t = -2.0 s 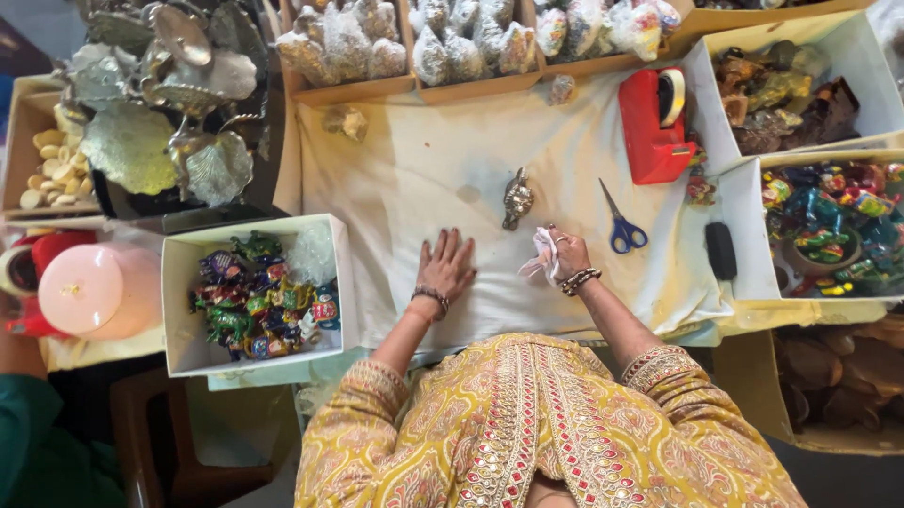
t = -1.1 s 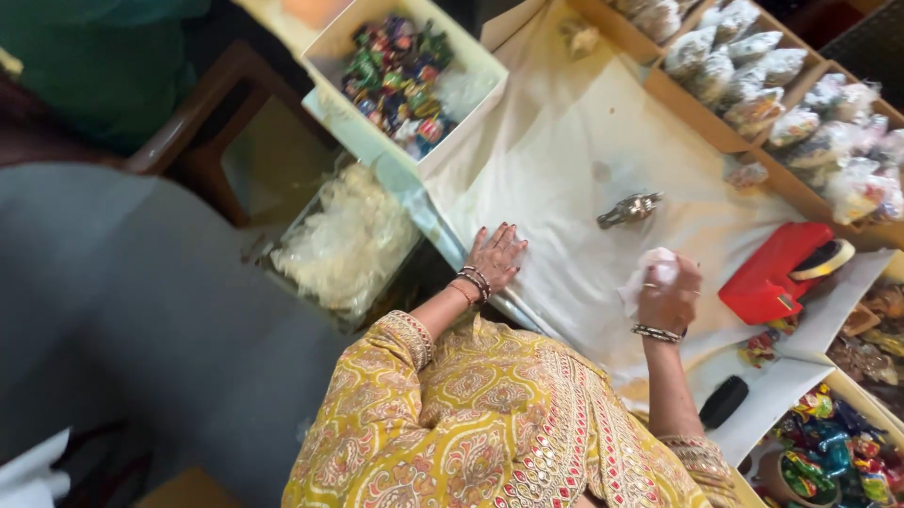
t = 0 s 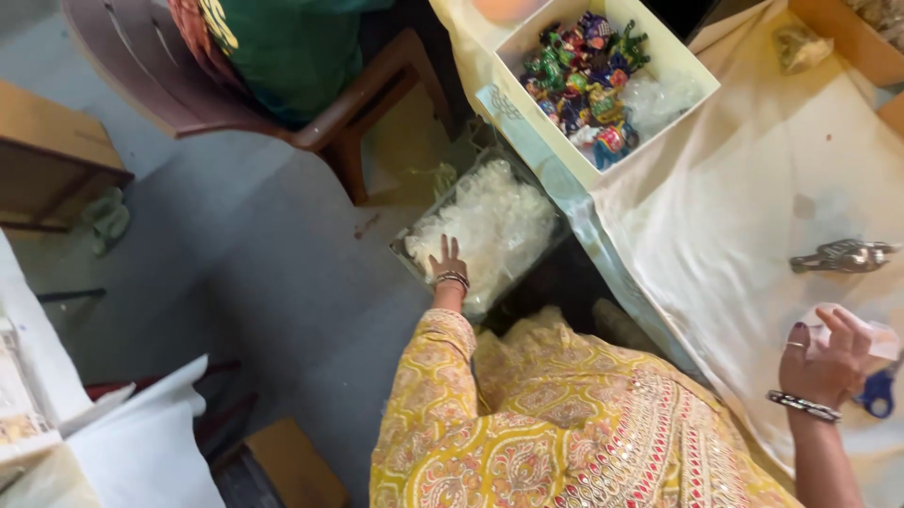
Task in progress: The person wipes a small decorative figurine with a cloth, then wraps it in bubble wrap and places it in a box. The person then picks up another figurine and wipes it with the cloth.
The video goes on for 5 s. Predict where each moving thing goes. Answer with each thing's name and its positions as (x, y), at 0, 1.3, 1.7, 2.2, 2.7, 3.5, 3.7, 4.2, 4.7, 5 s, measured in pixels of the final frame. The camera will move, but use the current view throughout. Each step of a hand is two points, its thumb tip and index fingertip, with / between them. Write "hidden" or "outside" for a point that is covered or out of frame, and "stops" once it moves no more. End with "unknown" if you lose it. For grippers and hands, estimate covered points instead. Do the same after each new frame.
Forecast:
pale pink cloth: (845, 333) (850, 359) stops
narrow bubble wrap piece: hidden (514, 293) (512, 285) (506, 295) (551, 269) (577, 313) (628, 293) (646, 299) (653, 271) (651, 263)
left hand: (458, 273)/(458, 265) (520, 282)/(521, 274) (497, 273)/(500, 229) (475, 242)/(484, 230) (476, 244)/(473, 229) (502, 254)/(499, 240) (503, 244)/(478, 218) (591, 245)/(598, 246) (686, 272)/(691, 265) (687, 284)/(683, 282)
right hand: (803, 334)/(818, 323) (527, 266)/(521, 264) (522, 273)/(516, 267) (519, 281)/(513, 276) (582, 265)/(571, 257) (631, 305)/(618, 302) (737, 318)/(724, 308) (741, 327)/(735, 321) (727, 334)/(708, 333) (707, 318)/(744, 295)

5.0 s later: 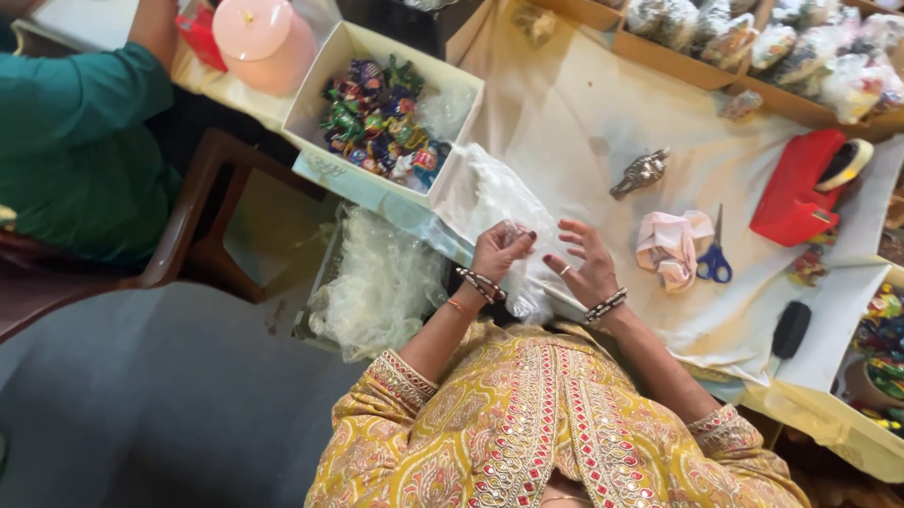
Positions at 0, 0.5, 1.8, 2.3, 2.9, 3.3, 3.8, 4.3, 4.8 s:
narrow bubble wrap piece: (508, 226) (489, 224) outside outside outside outside outside hidden hidden
wide bubble wrap sheet: hidden hidden hidden hidden hidden hidden (417, 293) (501, 270) (544, 283)
left hand: (529, 233)/(528, 232) (506, 269)/(495, 236) (368, 306)/(333, 297) (355, 327)/(325, 327) (448, 308)/(437, 293) (402, 299)/(398, 291) (394, 294)/(392, 286) (380, 295)/(366, 295) (481, 201)/(532, 195)
right hand: (548, 255)/(564, 223) (520, 254)/(513, 245) (512, 279)/(511, 273) (532, 282)/(529, 278) (497, 348)/(495, 348) (456, 308)/(455, 294) (440, 300)/(434, 296) (585, 256)/(579, 249) (635, 291)/(632, 286)

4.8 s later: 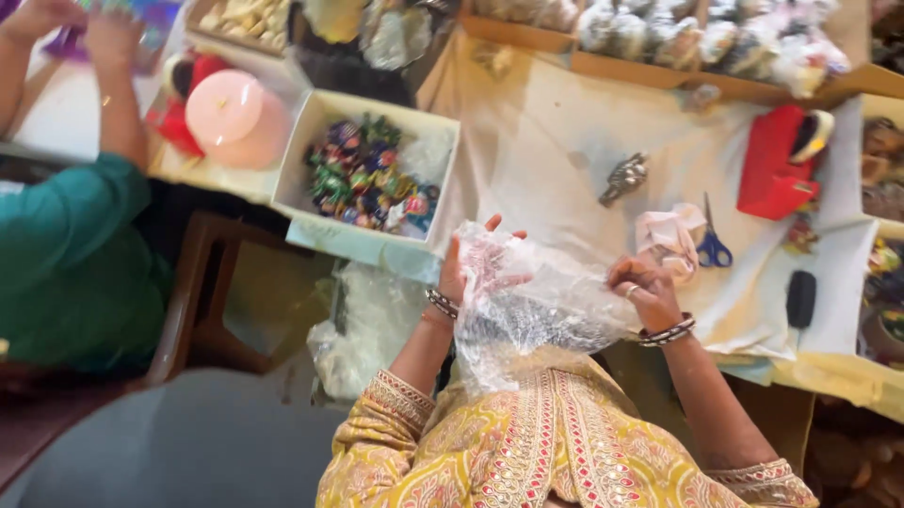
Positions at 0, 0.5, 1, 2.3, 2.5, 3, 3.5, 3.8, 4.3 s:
silver metal figurine: (624, 178) (624, 178) (624, 178) (624, 178) (624, 178) (624, 178) (657, 177) (732, 192) (736, 194)
pale pink cloth: (670, 237) (706, 225) (776, 210) (779, 224) stops
blue-handled scissors: (712, 240) (712, 240) (800, 242) stops
wide bubble wrap sheet: (530, 299) (538, 287) (519, 277) (589, 254) (569, 248) (558, 234) (562, 235) (577, 218) (606, 194)
left hand: (451, 238)/(498, 221) (523, 246)/(531, 244) (498, 254)/(501, 250) (554, 236)/(556, 211) (516, 212)/(514, 193) (568, 267)/(582, 240) (565, 268)/(580, 241) (583, 252)/(597, 222) (594, 217)/(607, 188)
right hand: (617, 286)/(613, 282) (659, 262)/(657, 237) (719, 243)/(725, 219) (637, 237)/(636, 238) (633, 242)/(624, 248) (624, 213)/(654, 200) (653, 184)/(674, 163) (722, 201)/(744, 181) (621, 225)/(617, 209)

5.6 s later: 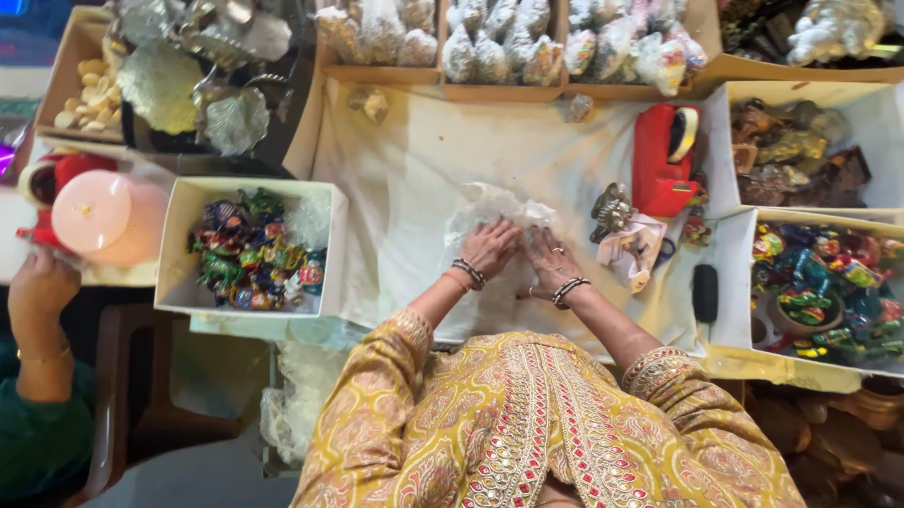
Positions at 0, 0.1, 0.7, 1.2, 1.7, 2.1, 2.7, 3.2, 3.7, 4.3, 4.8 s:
wide bubble wrap sheet: (501, 233) (500, 229) (499, 234) (510, 252) (510, 239) (500, 230) (509, 235) (464, 234) (472, 246) (504, 235) (507, 241)
left hand: (514, 248)/(516, 231) (516, 243)/(519, 218) (504, 283)/(505, 247) (509, 296)/(510, 255) (487, 277)/(491, 249) (424, 233)/(437, 225) (463, 245)/(463, 227) (422, 235)/(437, 230) (434, 229)/(484, 235) (429, 214)/(472, 210) (485, 258)/(468, 234)
right hand: (520, 297)/(521, 235) (520, 299)/(519, 236) (520, 268)/(523, 237) (540, 235)/(549, 213) (524, 280)/(522, 253) (550, 223)/(537, 228) (559, 230)/(537, 240) (529, 252)/(511, 247) (511, 246)/(526, 219) (570, 213)/(569, 218) (523, 253)/(524, 243)

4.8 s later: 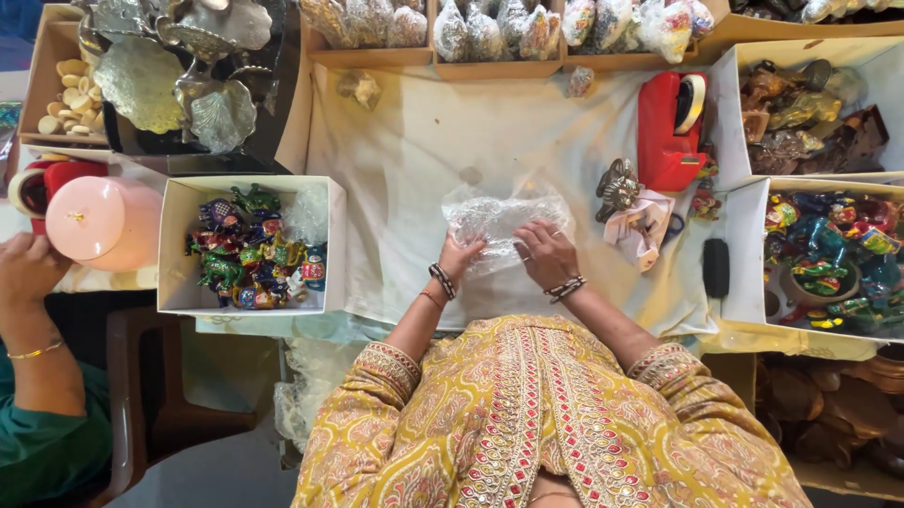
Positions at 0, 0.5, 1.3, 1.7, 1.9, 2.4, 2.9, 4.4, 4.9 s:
wide bubble wrap sheet: (506, 226) (513, 242) (515, 235) (513, 228) (516, 234) (512, 228) (504, 241) (514, 240) (519, 244)
left hand: (484, 244)/(466, 219) (477, 300)/(459, 251) (497, 166)/(501, 167) (531, 235)/(534, 227) (511, 210)/(519, 197) (508, 257)/(510, 231) (500, 288)/(505, 258) (520, 257)/(514, 216) (519, 271)/(513, 218)
right hand: (523, 238)/(523, 228) (515, 277)/(512, 232) (518, 292)/(508, 237) (516, 291)/(514, 238) (517, 292)/(511, 238) (518, 290)/(509, 241) (518, 251)/(518, 211) (516, 264)/(520, 217) (536, 280)/(537, 240)

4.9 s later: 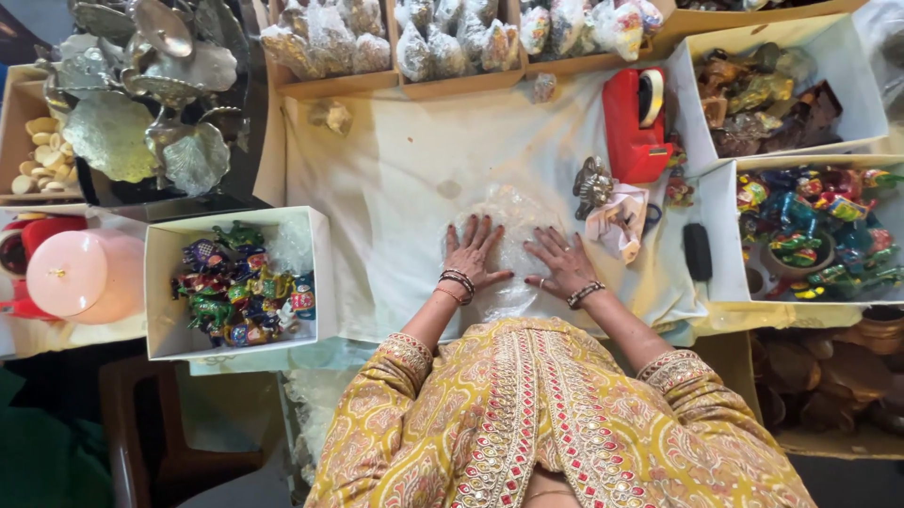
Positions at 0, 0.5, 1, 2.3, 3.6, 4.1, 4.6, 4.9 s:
silver metal figurine: (592, 185) (592, 173) (525, 208) (507, 238) (514, 228) (508, 229) (517, 229) (513, 236)
wide bubble wrap sheet: (508, 247) (505, 239) (501, 248) (506, 245) (506, 227) (514, 225) (516, 233) (507, 233)
left hand: (512, 274)/(500, 222) (517, 281)/(516, 245) (500, 267)/(493, 224) (472, 285)/(478, 268) (513, 233)/(500, 224) (499, 194)/(502, 166) (512, 211)/(514, 211) (510, 229)/(513, 230)
right hand: (529, 280)/(526, 242) (582, 183)/(613, 159) (527, 218)/(544, 196) (517, 252)/(524, 221) (535, 235)/(538, 227) (522, 258)/(509, 243) stops

